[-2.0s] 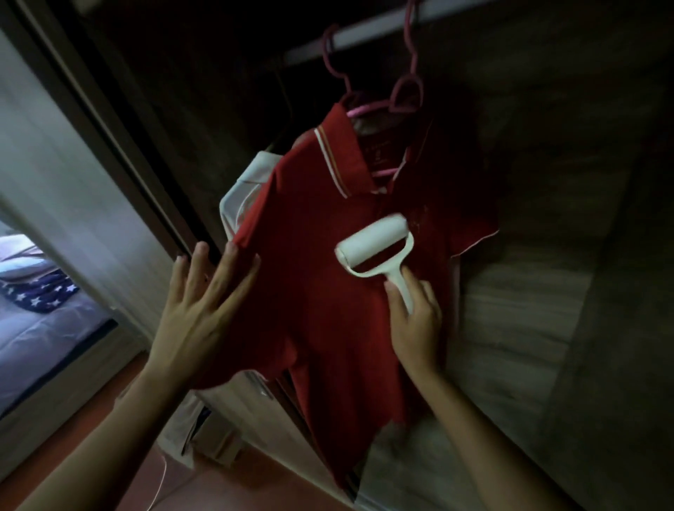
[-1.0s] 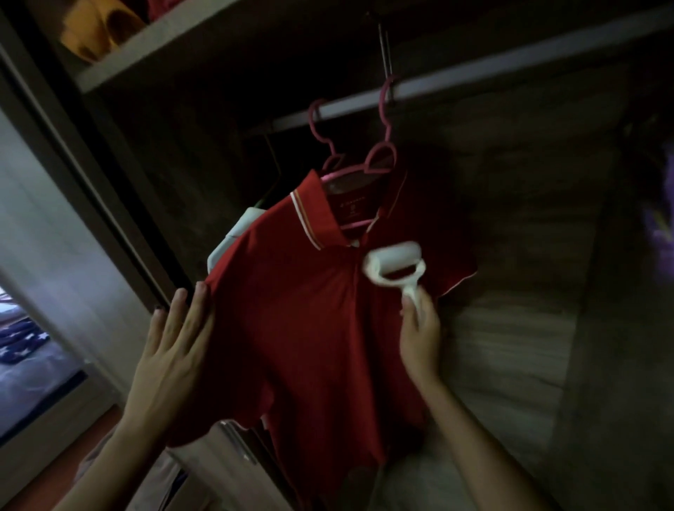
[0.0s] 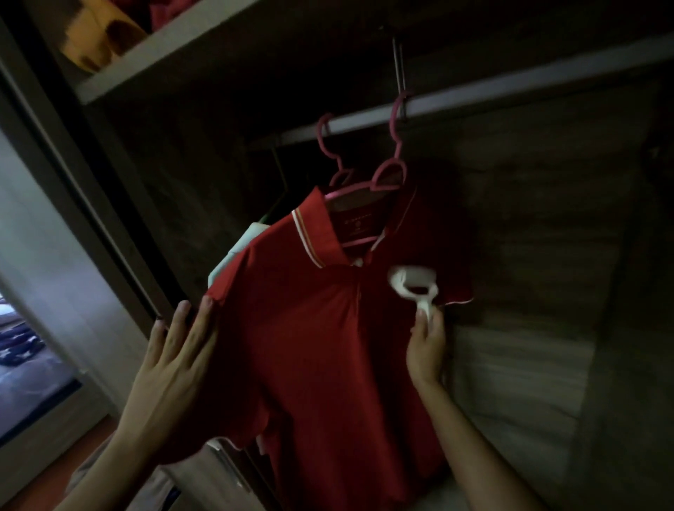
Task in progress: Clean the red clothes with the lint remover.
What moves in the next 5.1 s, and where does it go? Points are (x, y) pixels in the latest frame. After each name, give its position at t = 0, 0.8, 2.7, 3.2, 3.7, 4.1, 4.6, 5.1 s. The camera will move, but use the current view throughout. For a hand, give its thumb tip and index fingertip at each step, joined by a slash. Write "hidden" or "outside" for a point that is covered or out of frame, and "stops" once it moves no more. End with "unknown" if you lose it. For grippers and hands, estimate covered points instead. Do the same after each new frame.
white lint roller: (416, 286) (445, 276) hidden (354, 459) (355, 490) (393, 488) (437, 492) hidden
red polo shirt with white trim: (326, 342) (331, 345) hidden (344, 328) (349, 341) (366, 359) (358, 428) (339, 508)
right hand: (422, 311)/(417, 307) (444, 301)/(448, 296) unknown

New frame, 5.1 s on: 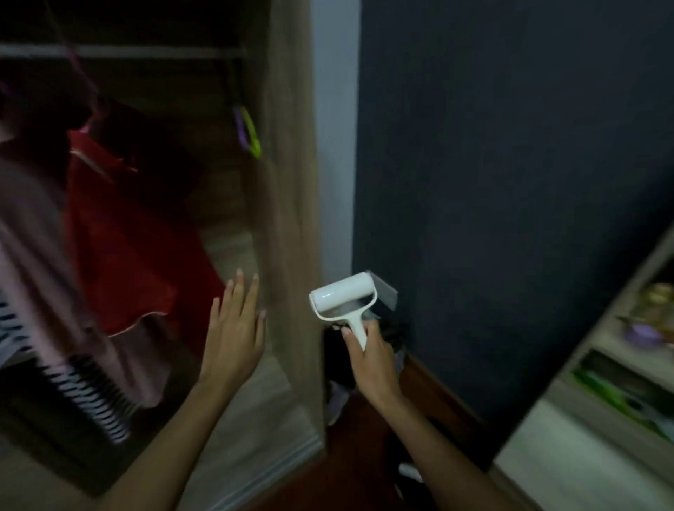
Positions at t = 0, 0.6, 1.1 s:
white lint roller: (345, 300) outside outside
left hand: (262, 314)/(253, 283) (578, 453)/(557, 412) outside/(602, 481)
right hand: (346, 332)/(355, 336) outside outside

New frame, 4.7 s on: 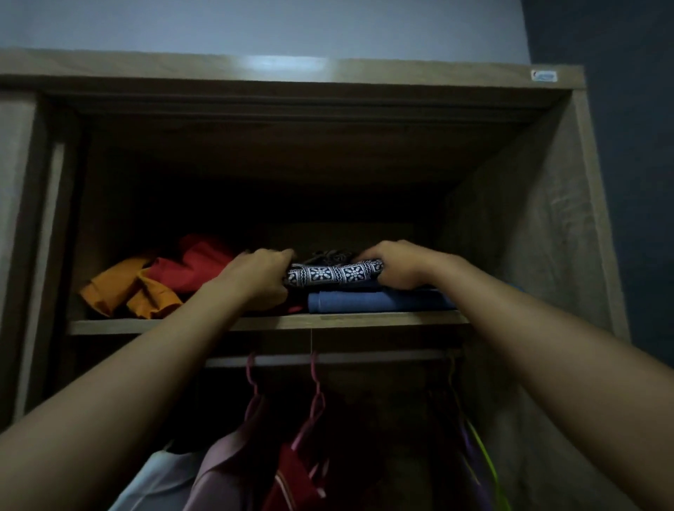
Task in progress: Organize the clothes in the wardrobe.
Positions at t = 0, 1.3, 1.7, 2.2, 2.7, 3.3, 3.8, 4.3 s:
black and white patterned folded cloth: (333, 272) (400, 275) (398, 276) (401, 274) (396, 275) (404, 275) stops
red polo shirt with yellow trim: (195, 267) (195, 267) (195, 267) (195, 267) (195, 267) (195, 267) (195, 267) (213, 277)
left hand: (286, 282)/(295, 263) (363, 268)/(357, 285) (359, 265)/(355, 276) (349, 257)/(310, 266) (337, 258)/(325, 239) (371, 290)/(360, 269) (171, 273)/(144, 227) (158, 292)/(140, 256)
right hand: (378, 276)/(351, 255) (451, 248)/(443, 238) (459, 265)/(454, 272) (480, 281)/(443, 259) (469, 265)/(456, 246) (447, 286)/(467, 258) (219, 264)/(239, 212) (231, 285)/(233, 259)

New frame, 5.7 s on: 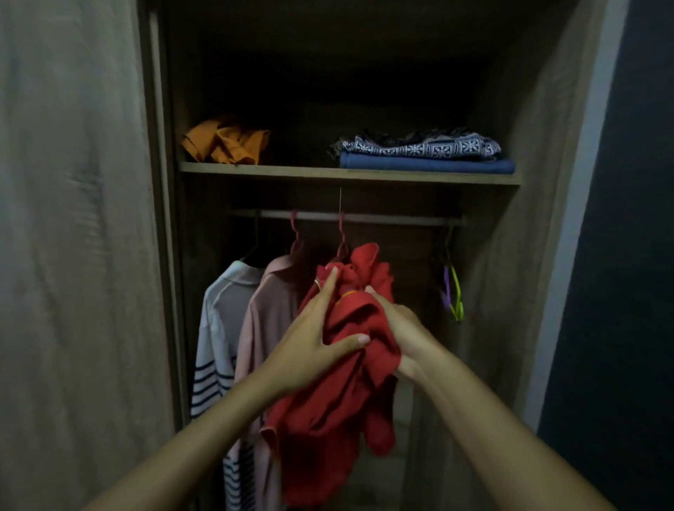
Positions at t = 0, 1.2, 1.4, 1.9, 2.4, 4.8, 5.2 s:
red polo shirt with yellow trim: (337, 374) (307, 437) (302, 463) (298, 428) (272, 495) (318, 350) (296, 386)
purple plastic hanger: (447, 287) (447, 287) (447, 287) (447, 287) (447, 287) (415, 264) (406, 282)
left hand: (369, 337)/(338, 267) (244, 314)/(255, 305) (245, 338)/(244, 345) (217, 356)/(247, 311) (208, 375)/(213, 373) (320, 293)/(322, 292) (298, 298)/(298, 299)
right hand: (364, 289)/(350, 301) (413, 309)/(381, 289) (401, 340)/(373, 322) (418, 343)/(398, 308) (380, 406)/(370, 394) (400, 233)/(400, 239) (360, 255)/(362, 268)

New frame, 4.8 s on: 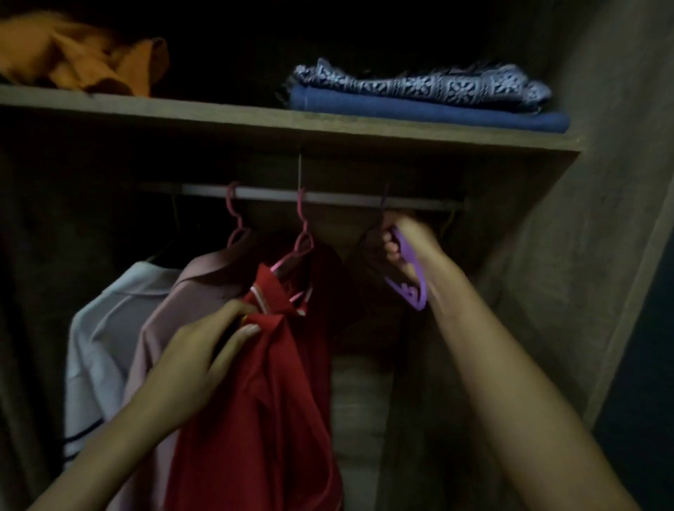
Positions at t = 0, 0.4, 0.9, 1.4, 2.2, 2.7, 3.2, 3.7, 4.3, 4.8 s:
red polo shirt with white trim: (307, 316) (307, 316) (307, 316) (307, 316) (307, 316) (307, 316) (307, 316) (307, 316) (255, 413) (273, 371)
red polo shirt with yellow trim: (253, 427) outside outside hidden hidden outside outside outside outside (337, 373)
purple plastic hanger: (409, 269) (401, 309) (360, 288) (211, 423) (187, 476) (204, 483) (220, 391) (278, 380) (335, 339) (354, 216)
left hand: (258, 327)/(263, 321) (217, 341)/(213, 347) (180, 367)/(183, 369) (23, 359)/(29, 365) (97, 369)/(117, 357) (109, 470)/(112, 454) (143, 408)/(136, 407) (227, 396)/(214, 395) (245, 327)/(242, 271) (253, 340)/(258, 276)
right hand: (385, 221)/(386, 230) (325, 259)/(330, 279) (378, 300)/(366, 324) (330, 381)/(314, 402) (218, 391)/(243, 417) (349, 365)/(344, 359) (360, 375)/(359, 367) (266, 394)/(249, 409) (330, 383)/(315, 380) (337, 264)/(334, 271)

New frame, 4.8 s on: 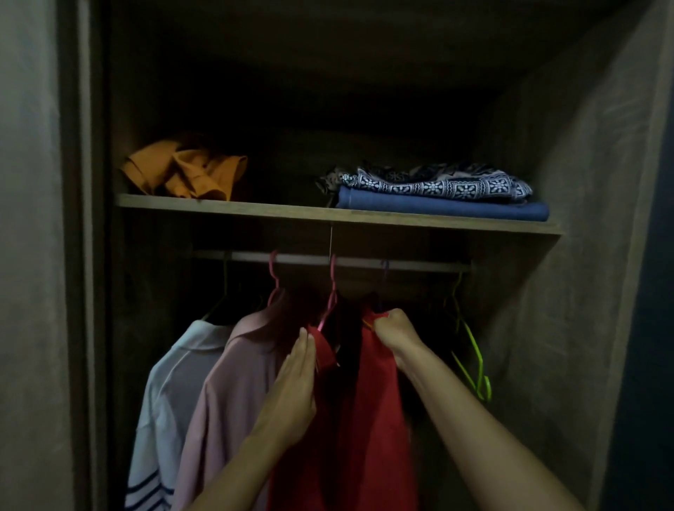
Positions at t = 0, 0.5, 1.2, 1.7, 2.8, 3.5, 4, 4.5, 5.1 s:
red polo shirt with white trim: (314, 421) (320, 440) (273, 404) stops
red polo shirt with yellow trim: (379, 421) (374, 421) (378, 476) (320, 406) stops
orange shirt: (184, 172) (184, 172) (184, 172) (184, 172) (236, 211) (255, 490) outside outside outside
left hand: (296, 392)/(303, 333) (301, 395)/(309, 332) (293, 441)/(308, 362) (199, 218)/(191, 153) (227, 234)/(170, 130) (173, 394)/(164, 346) outside/(295, 425) (261, 370)/(277, 385) (263, 321)/(280, 321)
right hand: (366, 322)/(364, 328) (374, 319)/(370, 319) (394, 449)/(406, 389) (258, 237)/(280, 173) (238, 278)/(240, 265) (360, 416)/(370, 353) (328, 414)/(308, 407) (371, 408)/(366, 411) (377, 429)/(376, 399)

